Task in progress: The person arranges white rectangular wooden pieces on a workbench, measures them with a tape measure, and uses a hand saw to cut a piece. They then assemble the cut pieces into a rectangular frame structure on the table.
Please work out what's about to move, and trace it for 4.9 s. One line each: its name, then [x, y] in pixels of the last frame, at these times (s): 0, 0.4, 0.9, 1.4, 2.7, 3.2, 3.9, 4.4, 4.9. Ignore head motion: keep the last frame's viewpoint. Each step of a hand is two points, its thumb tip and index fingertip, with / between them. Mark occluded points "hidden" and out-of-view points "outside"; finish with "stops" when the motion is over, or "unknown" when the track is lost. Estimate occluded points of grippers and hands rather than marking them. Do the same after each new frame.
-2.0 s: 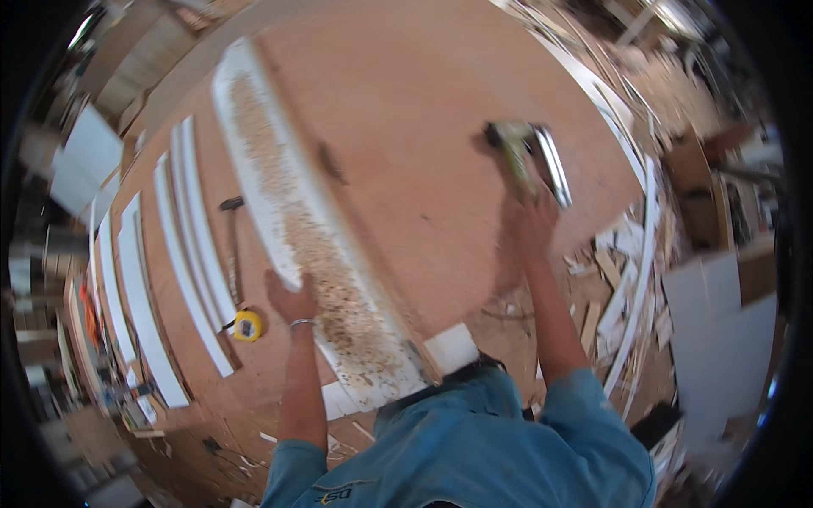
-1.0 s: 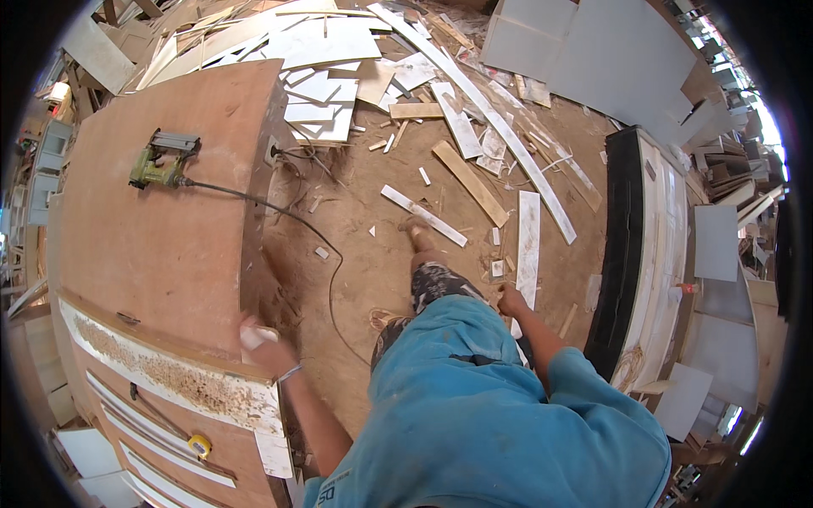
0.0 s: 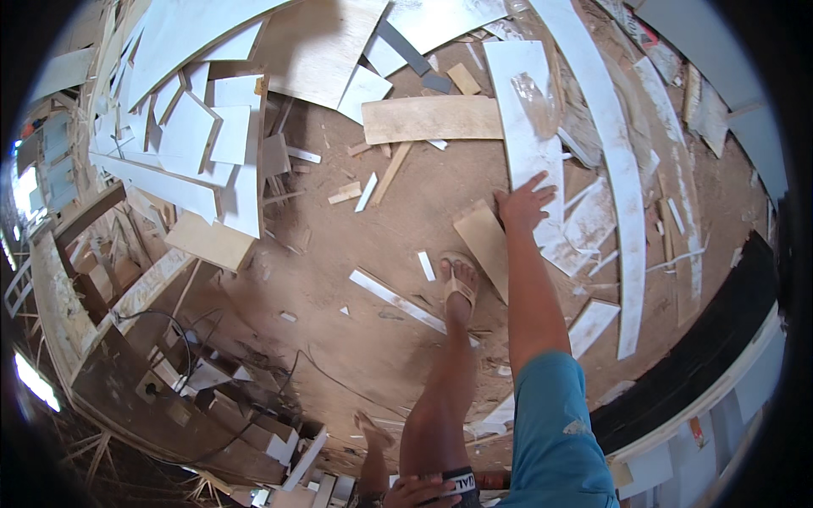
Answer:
wide white laminated board: [530, 137] [562, 167] outside outside [208, 453] [209, 447] [205, 456] [188, 447] [180, 441]
left hand: outside/[457, 491] [435, 507]/[455, 491] [369, 479]/[366, 454] [201, 504]/[198, 485] [198, 445]/[208, 443] [195, 438]/[204, 440] [263, 484]/[272, 479] [244, 472]/[253, 469] [230, 461]/[237, 458]
right hand: [505, 192]/[546, 175] [575, 222]/[582, 211] outside outside [201, 372]/[200, 374] [203, 408]/[209, 409] [191, 451]/[179, 437] [179, 437]/[168, 422] [168, 430]/[156, 415]

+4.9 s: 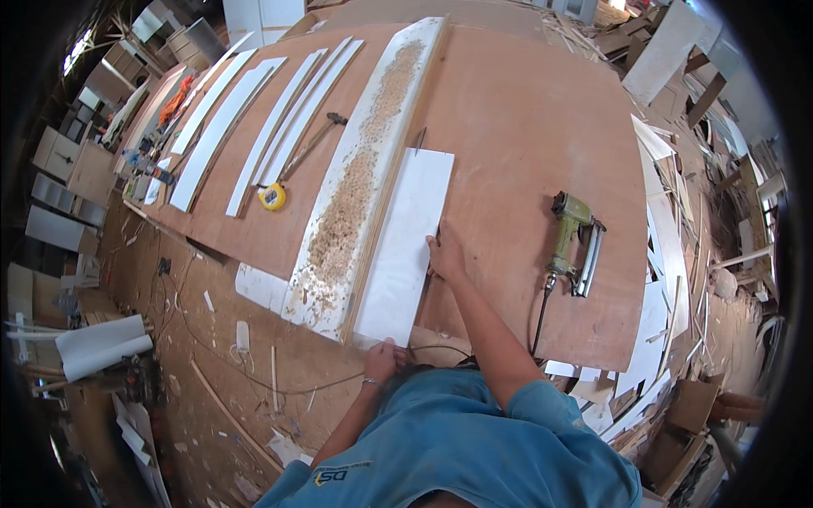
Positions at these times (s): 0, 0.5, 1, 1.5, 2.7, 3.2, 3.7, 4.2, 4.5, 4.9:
wide white laminated board: [405, 246] [415, 207] [424, 174] [433, 145] [438, 127] [441, 122] [442, 117] [444, 114] [444, 113] [462, 99]
left hand: [390, 337]/[400, 351] [400, 292]/[413, 306] [411, 252]/[418, 268] [304, 159]/[308, 181] [435, 89]/[427, 94] [439, 89]/[427, 86] [440, 91]/[427, 86] stops
right hand: [431, 238]/[445, 219] [428, 302]/[426, 285] [430, 263]/[432, 249] [436, 228]/[439, 216] [447, 211]/[444, 195] [452, 200]/[447, 184] [454, 194]/[446, 175] [455, 190]/[446, 168] [454, 187]/[447, 166] [473, 165]/[474, 150]

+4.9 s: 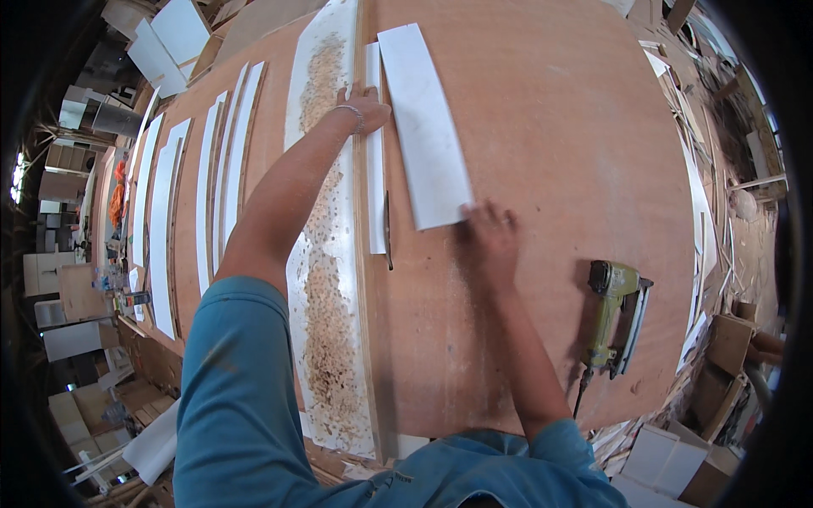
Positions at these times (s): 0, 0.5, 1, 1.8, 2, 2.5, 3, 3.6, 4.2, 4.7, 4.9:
wide white laminated board: [427, 124] [485, 73] [501, 67] [540, 140] [538, 285] [446, 408] [407, 390] [403, 360] [401, 319] [399, 271] [400, 253]
narrow white wooden strip: [375, 152] [371, 121] [367, 96] [264, 154] stops
left hand: [383, 110]/[373, 91] [394, 93]/[372, 64] [382, 56]/[382, 43] [246, 352]/[248, 337] [458, 441]/[446, 416] [432, 484]/[428, 467] [411, 458]/[415, 448] [415, 440]/[427, 441] [411, 398]/[424, 402] [405, 353]/[419, 363] [404, 338]/[417, 349]
right hand: [470, 230]/[467, 206] [518, 146]/[548, 120] [521, 143]/[551, 120] [557, 210]/[532, 205] [514, 367]/[492, 342] [471, 410]/[479, 377] [425, 390]/[434, 359] [420, 348]/[430, 318] [436, 414]/[433, 397] [430, 377]/[428, 358] [430, 362]/[430, 342]

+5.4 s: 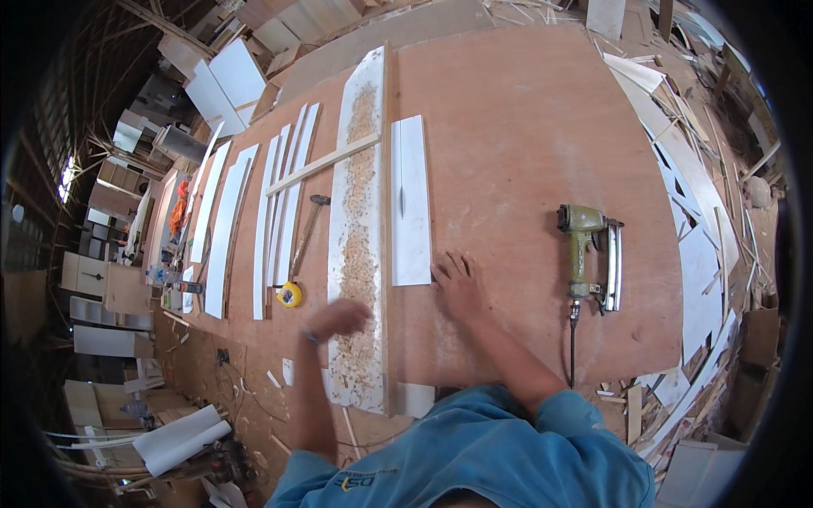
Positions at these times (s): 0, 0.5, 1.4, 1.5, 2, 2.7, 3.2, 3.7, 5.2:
wide white laminated board: [412, 199] [412, 180] [417, 164] [417, 163] [439, 129] [476, 96] [477, 94] [479, 94] [691, 415]
narrow white wooden strip: [321, 163] [321, 163] [321, 163] [321, 163] [321, 163] [321, 163] [321, 163] [321, 163] [348, 342]
narrow white wooden strip: hidden hidden hidden hidden [400, 164] [394, 129] [337, 100] [315, 173] [349, 303]
left hand: [365, 314]/[369, 315] [341, 134]/[338, 139] [404, 141]/[396, 130] [405, 137]/[394, 128] [407, 138]/[395, 125] [402, 105]/[394, 86] [324, 45]/[319, 43] [315, 190]/[312, 160] [363, 314]/[357, 289]
right hand: [434, 285]/[435, 267] [435, 262]/[435, 244] [434, 234]/[434, 217] [434, 230]/[434, 214] [469, 182]/[474, 165] [498, 136]/[514, 118] [497, 134]/[515, 117] [500, 135]/[517, 118] [647, 447]/[647, 435]

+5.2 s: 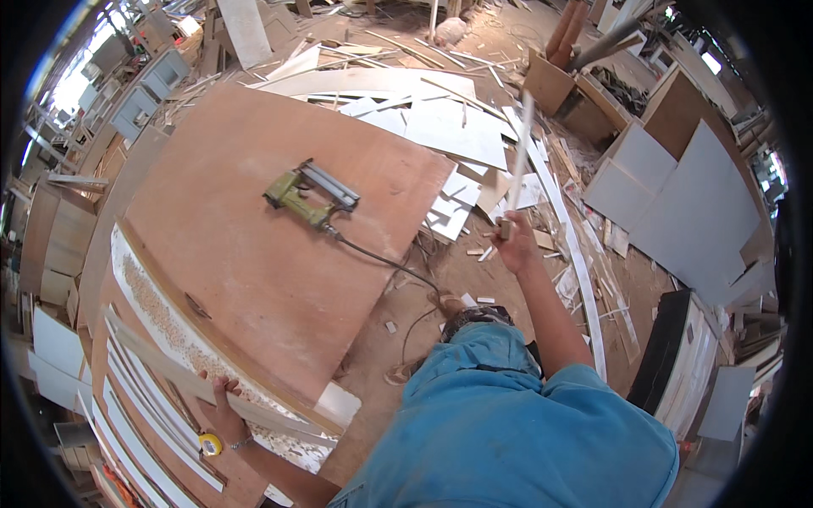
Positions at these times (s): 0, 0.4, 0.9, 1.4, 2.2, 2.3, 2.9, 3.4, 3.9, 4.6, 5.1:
wide white laminated board: [518, 165] [506, 195] [434, 136] hidden hidden hidden hidden hidden hidden hidden hidden
narrow white wooden strip: [203, 390] [328, 345] [468, 275] [459, 371] [431, 273] [439, 256] [413, 275] [410, 338] outside outside outside
narrow white wooden strip: [207, 385] [292, 364] [393, 332] [414, 391] [420, 249] [418, 220] [373, 274] [376, 339] [462, 502] outside outside
left hand: [218, 381]/[205, 373] [320, 353]/[300, 349] [431, 328]/[413, 338] [456, 395]/[436, 405] [468, 276]/[453, 275] [478, 252]/[462, 247] [415, 243]/[413, 248] [423, 323]/[415, 313] outside outside outside
right hand: [509, 214]/[501, 212] [497, 218]/[496, 224] [401, 269]/[397, 274] [381, 291]/[378, 290] [503, 263]/[497, 262] [498, 270]/[486, 266] [499, 279]/[490, 283] [494, 309]/[482, 306] [497, 431]/[478, 427] outside outside/[302, 503]

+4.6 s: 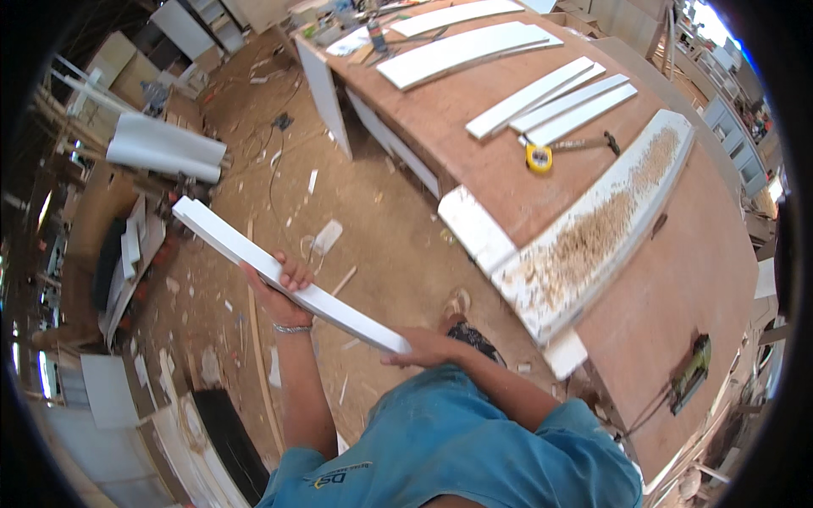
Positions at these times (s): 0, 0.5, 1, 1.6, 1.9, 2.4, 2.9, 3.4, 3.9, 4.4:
narrow white wooden strip: [290, 287] [407, 138] [460, 132] [457, 117] [457, 114] [455, 106] [460, 105] [458, 97] stops
narrow white wooden strip: [287, 276] [423, 149] [478, 141] [470, 157] [475, 151] [468, 149] [466, 144] [484, 143] [495, 124] [507, 144]
left hand: [240, 268]/[280, 261] [401, 120]/[430, 133] [456, 151]/[462, 168] [447, 129]/[448, 138] [445, 128]/[442, 131] [446, 131]/[441, 123] [439, 137]/[440, 117] [436, 136]/[444, 127] [347, 62]/[348, 64] [376, 19]/[376, 18]
right hand: [385, 362]/[386, 341] [439, 231]/[444, 232] [439, 169]/[457, 173] [439, 172]/[444, 179] [438, 163]/[446, 168] [432, 169]/[445, 174] [434, 165]/[439, 166] [451, 163]/[450, 170] [453, 152]/[475, 148] [438, 172]/[462, 184]

